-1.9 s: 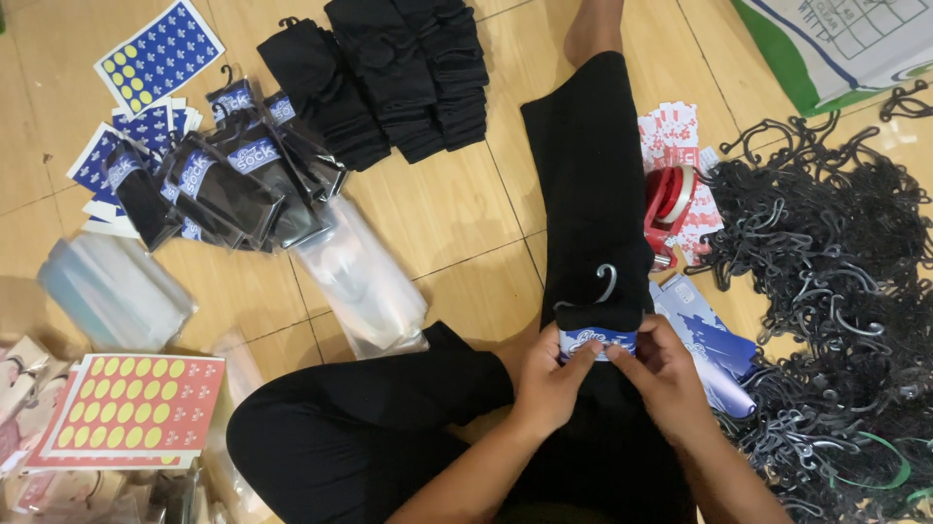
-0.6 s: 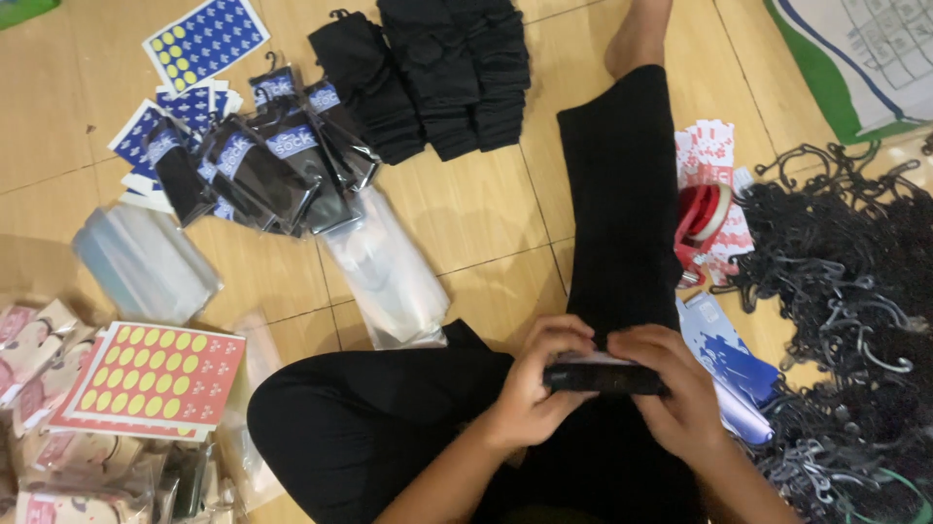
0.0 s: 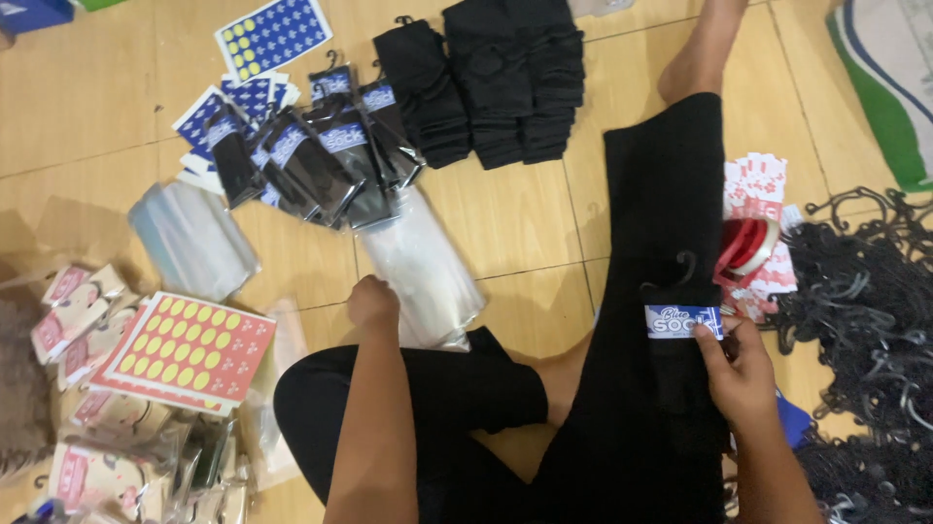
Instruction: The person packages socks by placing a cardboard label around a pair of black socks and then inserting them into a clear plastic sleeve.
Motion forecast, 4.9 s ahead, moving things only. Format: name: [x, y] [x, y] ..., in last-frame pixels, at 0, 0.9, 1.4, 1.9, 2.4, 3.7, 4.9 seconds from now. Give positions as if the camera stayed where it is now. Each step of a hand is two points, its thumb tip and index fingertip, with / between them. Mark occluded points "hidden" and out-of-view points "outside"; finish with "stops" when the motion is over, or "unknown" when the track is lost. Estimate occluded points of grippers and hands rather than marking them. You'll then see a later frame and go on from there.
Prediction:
black sock pair with blue label: [687, 364] [639, 445] [618, 415] [601, 390] [583, 351] [621, 406] [654, 430]
clear plastic sleeve: [420, 269] [515, 301] [560, 309] [587, 307] [565, 308] [623, 402] [659, 421]
left hand: [382, 286]/[381, 289] [472, 288]/[468, 286] [538, 315]/[530, 291] [602, 361]/[592, 331] [587, 367]/[577, 333] [620, 392]/[619, 360] [603, 366]/[626, 382]
right hand: [703, 333]/[708, 329] [650, 434]/[639, 373] [624, 396]/[661, 333] [610, 392]/[641, 330] [604, 394]/[630, 329] [630, 365]/[631, 296] [708, 366]/[685, 372]

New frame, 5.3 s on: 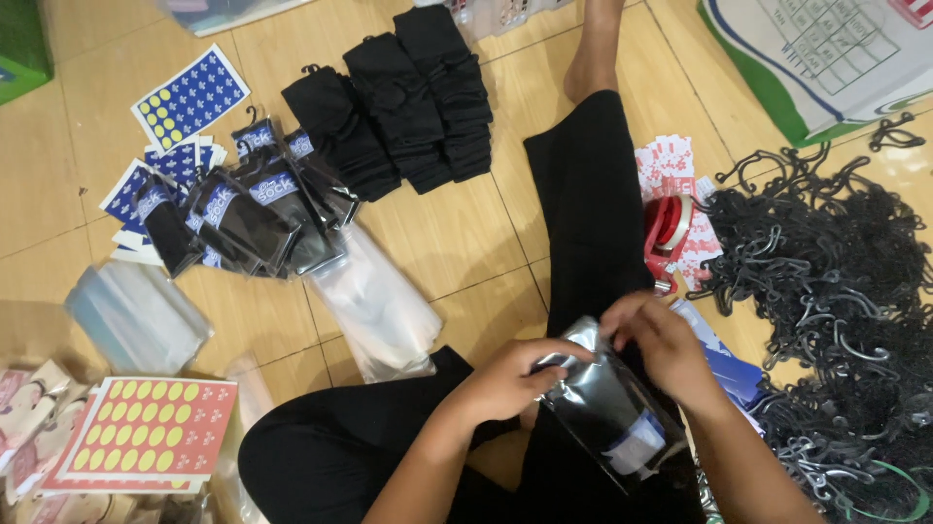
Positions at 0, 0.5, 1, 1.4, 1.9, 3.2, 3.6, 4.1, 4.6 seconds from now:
black sock pair with blue label: [609, 412] [589, 379] [559, 386] [250, 203] [255, 210] stops
clear plastic sleeve: [609, 412] [589, 379] [559, 386] [250, 203] [255, 210] stops
stack of black socks with hooks: [343, 134] [343, 134] [343, 134] [343, 134] [327, 114] [377, 226] [478, 303] [473, 310] [490, 297]
black sock pair with hook: hidden hidden hidden hidden hidden hidden hidden [491, 311] [522, 354]
left hand: [557, 377]/[586, 359] [528, 363]/[541, 321] [490, 379]/[503, 316] [245, 257]/[220, 208] [325, 114]/[269, 103] [369, 223]/[347, 218] [471, 310]/[439, 269] [485, 323]/[451, 279] [502, 343]/[500, 325]
right hand: [633, 315]/[611, 328] [656, 290]/[657, 304] [540, 358]/[545, 279] [498, 306]/[493, 280] [390, 190]/[386, 193] [430, 290]/[434, 261] [498, 398]/[493, 381] [507, 278]/[505, 243] [543, 340]/[537, 307]

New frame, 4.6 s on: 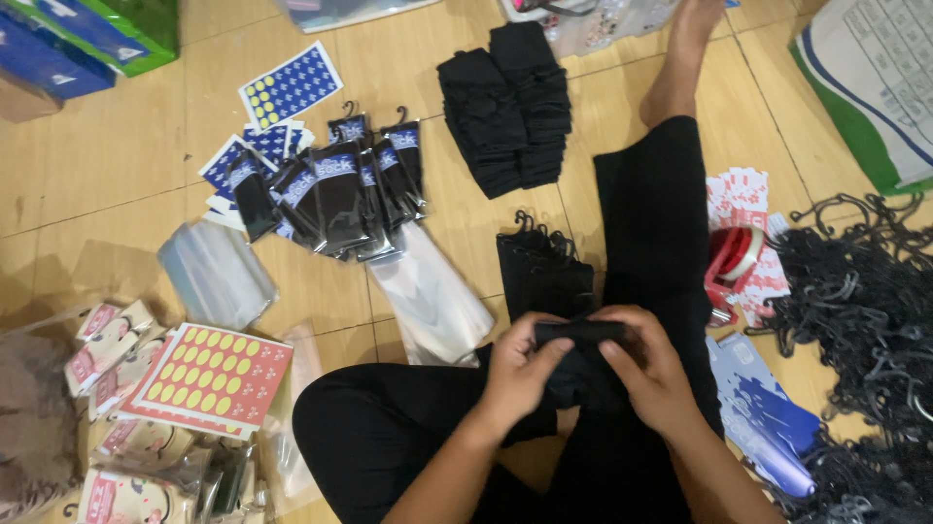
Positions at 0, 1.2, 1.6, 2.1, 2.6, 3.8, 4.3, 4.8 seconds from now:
black sock pair with hook: [583, 361] [662, 401] [668, 407] [669, 415] [704, 416] [688, 407] [678, 407] [711, 384]
blue cardboard sock label: hidden [772, 401] [662, 381] [659, 389] [684, 385] [694, 411] [675, 412] [707, 350]
left hand: [565, 348]/[565, 330] [666, 392]/[658, 349] [666, 414]/[658, 364] [651, 387]/[655, 376] [590, 369]/[581, 342] [682, 442]/[674, 437] [669, 437]/[664, 432] [432, 316]/[393, 314]
right hand: [605, 351]/[603, 318] [797, 421]/[793, 421] [694, 386]/[699, 353] [681, 398]/[700, 376] [721, 403]/[717, 391] [731, 340]/[726, 341] [726, 438]/[698, 368] [722, 361]/[718, 355]

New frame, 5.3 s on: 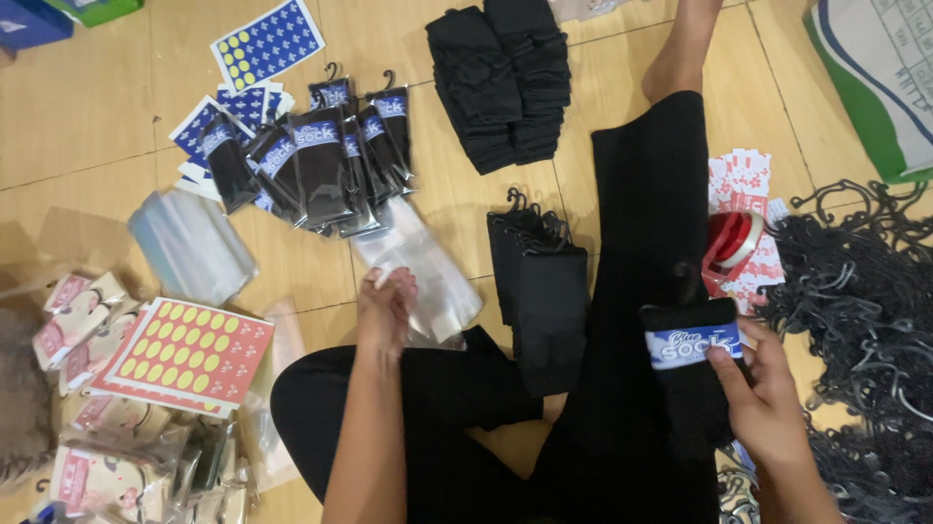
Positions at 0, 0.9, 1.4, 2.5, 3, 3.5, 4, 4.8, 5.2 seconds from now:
black sock pair with hook: [695, 378] [645, 467] [634, 430] [623, 407] [622, 406] [640, 379] [688, 422] [660, 423] [657, 424]
blue cardboard sock label: [694, 345] [634, 436] [621, 388] [635, 378] [621, 366] [616, 328] [647, 361] [649, 376] [658, 387]
clear plastic sleeve: [415, 277] [526, 307] [569, 310] [619, 319] [612, 300] [599, 307] [673, 397] [659, 406] [657, 399]
left hand: [391, 280]/[378, 270] [486, 286]/[470, 277] [535, 309]/[521, 273] [627, 355]/[597, 316] [621, 364]/[598, 315] [608, 347]/[611, 326] [612, 339]/[645, 332] [669, 389]/[670, 358] [665, 389]/[667, 360]
right hand: [716, 357]/[728, 323] [662, 458]/[660, 392] [644, 409]/[655, 352] [627, 386]/[674, 327] [623, 399]/[658, 338] [694, 460]/[672, 378] unknown

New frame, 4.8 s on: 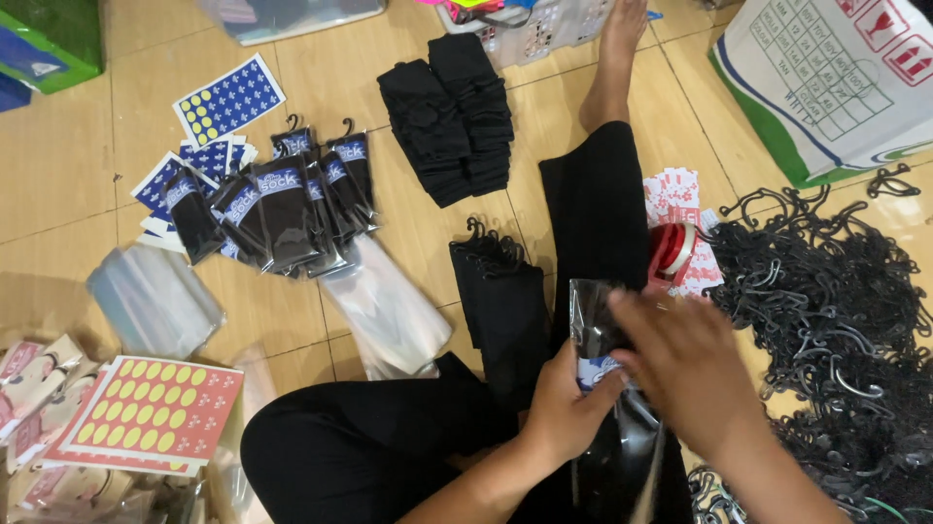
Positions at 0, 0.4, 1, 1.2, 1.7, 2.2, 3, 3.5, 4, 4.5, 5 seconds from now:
black sock pair with hook: [615, 415] [613, 415] [620, 415] [615, 420] [637, 420] [641, 422] [570, 354] [652, 420] [643, 412] [567, 326] [601, 386]
blue cardboard sock label: [601, 371] [610, 380] [625, 392] [621, 405] [643, 415] [601, 372] [556, 325] [652, 377] [630, 362] [596, 356] [613, 434]
clear plastic sleeve: [615, 400] [613, 393] [624, 393] [621, 398] [641, 406] [644, 413] [567, 346] [653, 417] [643, 412] [561, 321] [597, 376]
left hand: [620, 381]/[618, 352] [616, 382]/[615, 355] [620, 394]/[622, 362] [621, 376]/[613, 330] [638, 380]/[638, 371] [641, 377]/[653, 356] [487, 240]/[489, 232] [627, 369]/[635, 317] [643, 452]/[677, 434] [512, 300]/[526, 286] [525, 298]/[561, 293]
right hand: [618, 359]/[626, 293] [622, 364]/[648, 289] [673, 343]/[655, 317] [663, 360]/[660, 352] [662, 382]/[665, 382] [656, 383]/[656, 380] [635, 424]/[627, 443] [694, 390]/[696, 393] [673, 374]/[652, 348] [645, 401]/[637, 401] [665, 485]/[659, 388]

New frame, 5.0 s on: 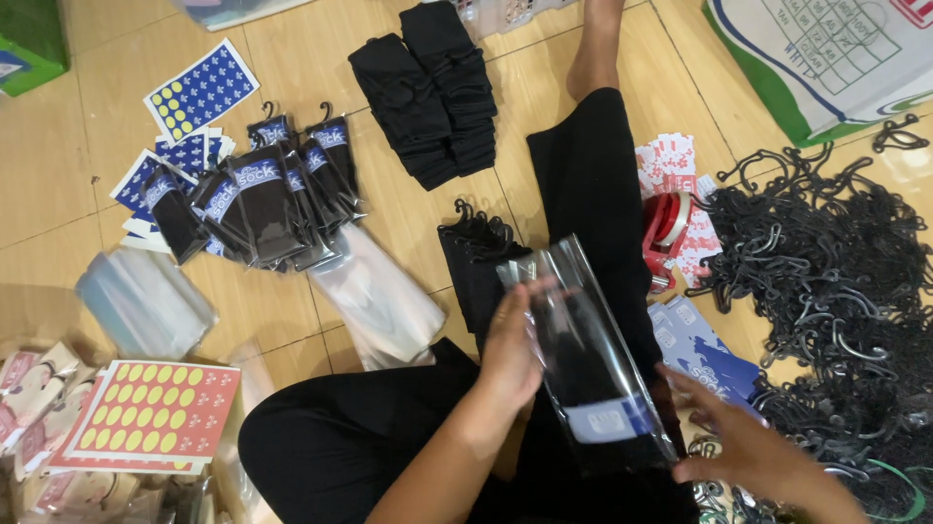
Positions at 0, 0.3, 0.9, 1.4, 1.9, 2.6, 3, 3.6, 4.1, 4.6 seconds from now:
black sock pair with hook: [595, 371] [617, 394] [628, 408] [602, 388] [600, 395] [241, 183] stops
blue cardboard sock label: [609, 419] [619, 441] [643, 432] [630, 405] [625, 413] [216, 179] stops
clear plastic sleeve: [590, 361] [616, 382] [628, 404] [602, 388] [600, 395] [241, 183] stops
black sock pair with hook: hidden hidden hidden hidden [501, 301] [510, 333] [614, 389] [607, 367] [620, 373] [613, 376]
blue cardboard sock label: hidden hidden hidden hidden hidden hidden hidden [724, 373] [638, 338] [619, 348]
left hand: [515, 286]/[551, 279] [578, 314]/[610, 315] [578, 363]/[608, 365] [560, 375]/[572, 327] [557, 384]/[567, 319] [479, 326]/[448, 279] [604, 342]/[604, 329] [607, 345]/[593, 317] [613, 367]/[600, 322] [607, 342]/[586, 326]
right hand: [665, 466]/[657, 368] [656, 337]/[637, 340] [642, 331]/[624, 357] [678, 289]/[674, 293] [579, 367]/[571, 294] [535, 311]/[538, 293] [650, 439]/[642, 416] [717, 400]/[732, 393] [677, 348]/[674, 333] [638, 345]/[679, 331]

